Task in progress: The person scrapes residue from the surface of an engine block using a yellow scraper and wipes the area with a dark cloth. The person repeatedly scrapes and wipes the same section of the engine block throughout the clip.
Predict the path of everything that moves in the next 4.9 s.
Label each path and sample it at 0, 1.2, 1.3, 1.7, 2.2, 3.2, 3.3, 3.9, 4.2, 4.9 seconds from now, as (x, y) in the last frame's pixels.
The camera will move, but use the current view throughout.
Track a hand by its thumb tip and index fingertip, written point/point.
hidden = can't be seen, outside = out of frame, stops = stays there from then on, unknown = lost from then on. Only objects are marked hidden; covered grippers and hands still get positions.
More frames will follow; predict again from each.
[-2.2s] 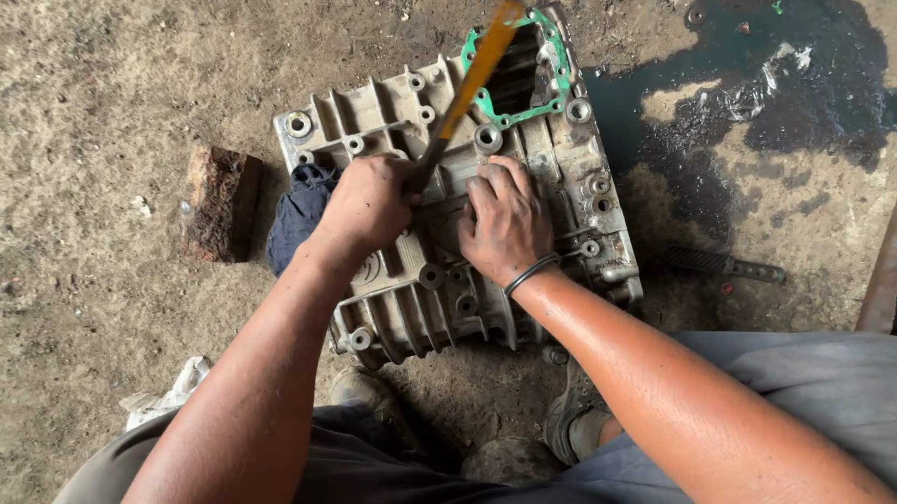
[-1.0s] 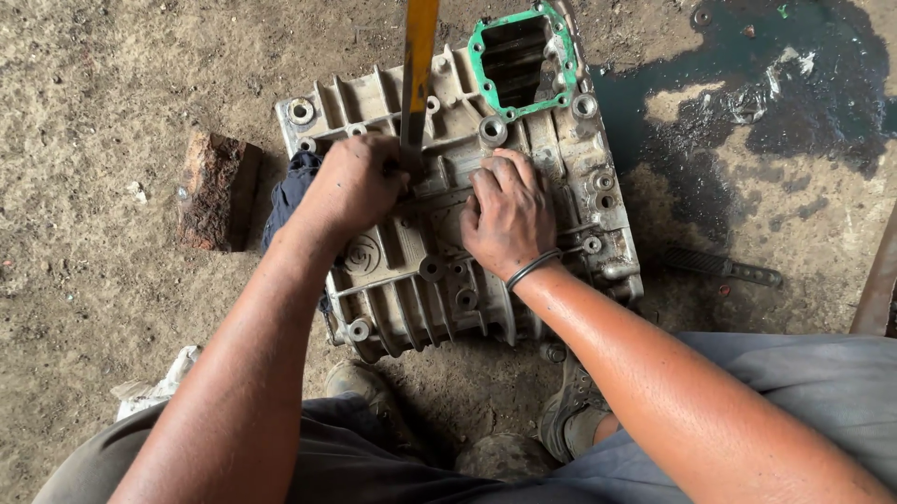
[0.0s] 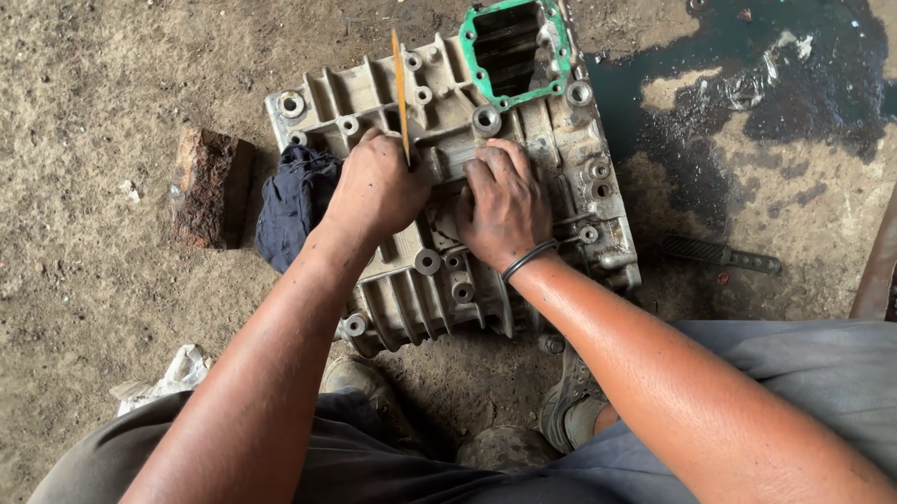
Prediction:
yellow scraper blade: (401, 98) (344, 149) (340, 144) (337, 128) (355, 132) (375, 128) (391, 121) (461, 35) (530, 118) (496, 99)
left hand: (425, 164)/(410, 163) (420, 161)/(407, 174) (418, 162)/(404, 177) (424, 162)/(411, 173) (418, 168)/(403, 183) (433, 168)/(419, 163) (433, 167)/(420, 158) (445, 161)/(446, 147) (345, 149)/(304, 128) (372, 184)/(341, 182)
right hand: (479, 192)/(474, 168) (477, 192)/(477, 176) (475, 192)/(478, 174) (488, 191)/(478, 174) (485, 188)/(480, 178) (476, 198)/(484, 173) (478, 185)/(481, 162) (453, 160)/(445, 140) (475, 158)/(486, 147) (465, 159)/(471, 149)

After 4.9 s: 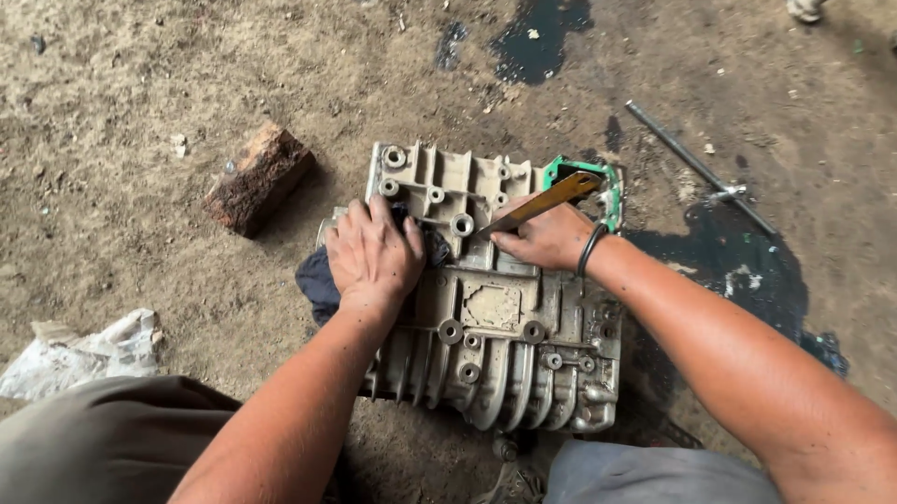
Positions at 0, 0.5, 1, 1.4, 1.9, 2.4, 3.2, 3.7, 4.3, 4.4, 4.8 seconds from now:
yellow scraper blade: (540, 204) (511, 184) (516, 195) (528, 197) (519, 201) (515, 238) (580, 179) (644, 188) (512, 172) (529, 191) (539, 187)
right hand: (497, 239)/(501, 232) (492, 228)/(496, 223) (487, 231)/(498, 231) (489, 236)/(498, 235) (484, 242)/(492, 241) (485, 235)/(497, 249) (501, 231)/(517, 239) (515, 226)/(528, 241) (498, 231)/(511, 237) (501, 234)/(517, 237) (489, 232)/(502, 233)

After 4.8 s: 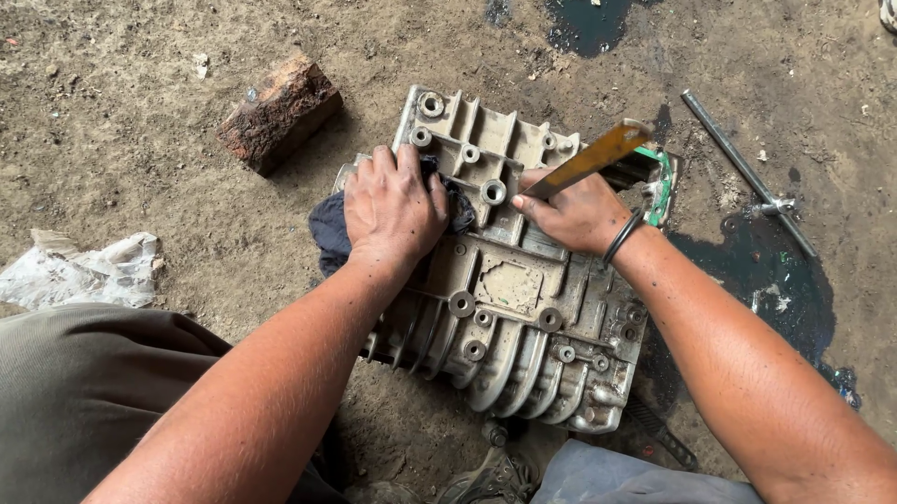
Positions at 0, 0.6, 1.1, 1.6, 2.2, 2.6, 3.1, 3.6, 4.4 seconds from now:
yellow scraper blade: (584, 162) (564, 188) (570, 184) (576, 186) (577, 191) (562, 184) (572, 188) (586, 180) (560, 207)

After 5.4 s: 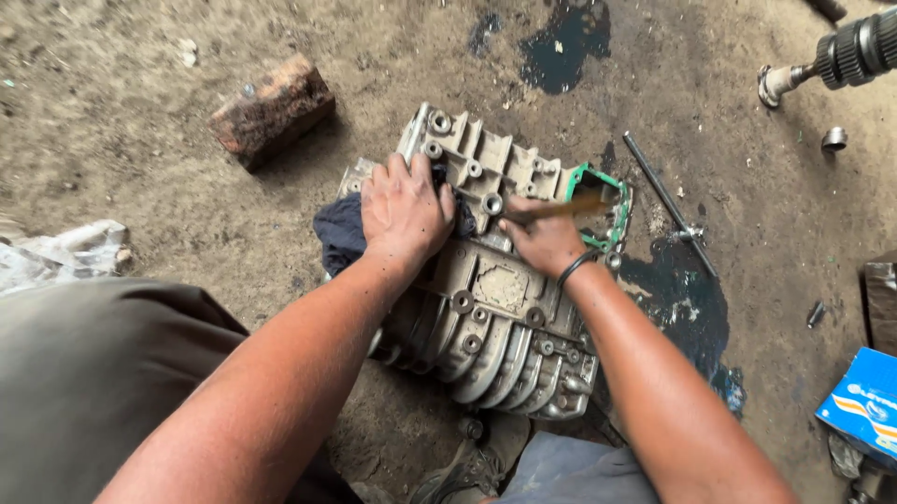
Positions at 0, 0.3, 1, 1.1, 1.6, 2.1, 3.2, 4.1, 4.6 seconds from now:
yellow scraper blade: (555, 209) (542, 234) (569, 196) (568, 205) (566, 198) (565, 197) (570, 216) (528, 304) (526, 306)
left hand: (449, 190)/(420, 168) (513, 245)/(515, 174) (543, 217)/(533, 210) (537, 215)/(534, 207) (544, 212)/(536, 203) (534, 208)/(533, 201) (549, 238)/(537, 223) (504, 318)/(505, 314) (502, 320)/(501, 321)
right hand: (501, 221)/(517, 227) (502, 235)/(503, 221) (526, 223)/(522, 219) (522, 217)/(519, 208) (523, 214)/(523, 212) (524, 215)/(520, 213) (518, 237)/(524, 231) (504, 249)/(498, 238) (495, 253)/(495, 242)

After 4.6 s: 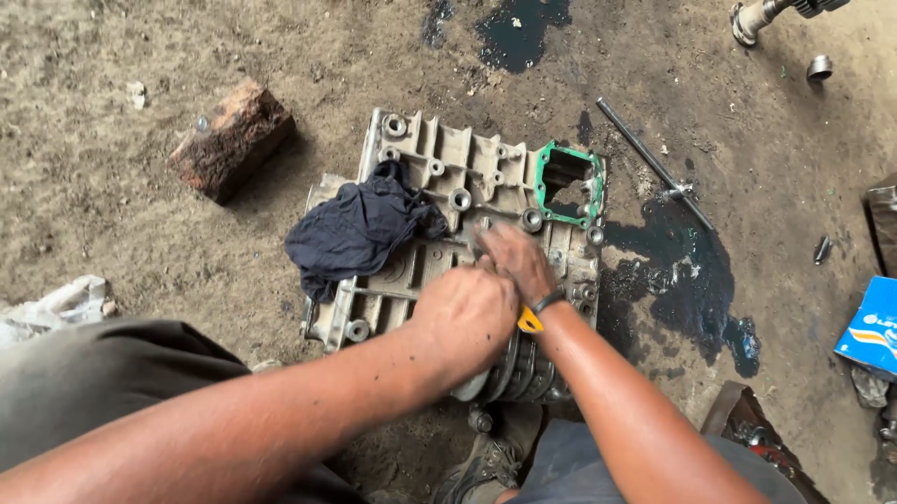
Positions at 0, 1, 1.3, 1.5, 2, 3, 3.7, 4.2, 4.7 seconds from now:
yellow scraper blade: (514, 297) (513, 296) (512, 298) (508, 299) (509, 305) (499, 296) (517, 293) (524, 279) (523, 292)
left hand: (487, 317)/(486, 318) (485, 315)/(485, 311) (486, 315)/(487, 311) (482, 316)/(486, 312) (487, 319)/(485, 322) (481, 305)/(487, 290) (493, 297)/(496, 288) (498, 291)/(498, 285) (502, 295)/(500, 276)
right hand: (480, 248)/(479, 236) (481, 251)/(479, 254) (480, 243)/(480, 254) (478, 255)/(476, 240) (481, 248)/(472, 234) (484, 240)/(473, 229) (501, 236)/(488, 236) (498, 235)/(484, 233) (490, 237)/(487, 227)

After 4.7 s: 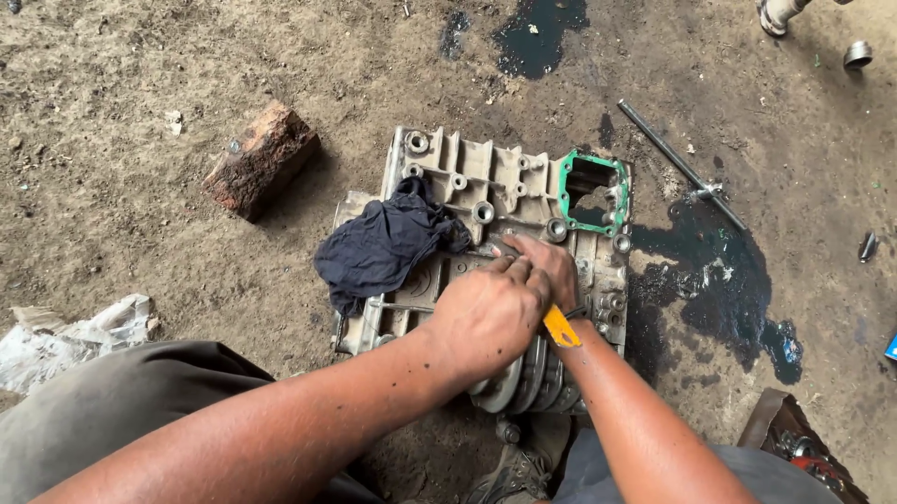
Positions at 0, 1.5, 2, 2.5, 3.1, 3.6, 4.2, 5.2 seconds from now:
yellow scraper blade: (544, 304) (546, 308) (566, 208) (569, 154) (599, 168) (603, 169) (608, 176) (624, 179)
left hand: (523, 310)/(521, 290) (526, 308)/(526, 291) (426, 238)/(410, 177) (439, 278)/(394, 183) (440, 278)/(398, 185) (442, 277)/(403, 187) stops
right hand: (509, 247)/(506, 237) (507, 247)/(505, 242) (505, 236)/(515, 230) (509, 225)/(531, 250) (514, 227)/(526, 245) (514, 231)/(531, 254) (519, 233)/(520, 244) (518, 229)/(519, 238)

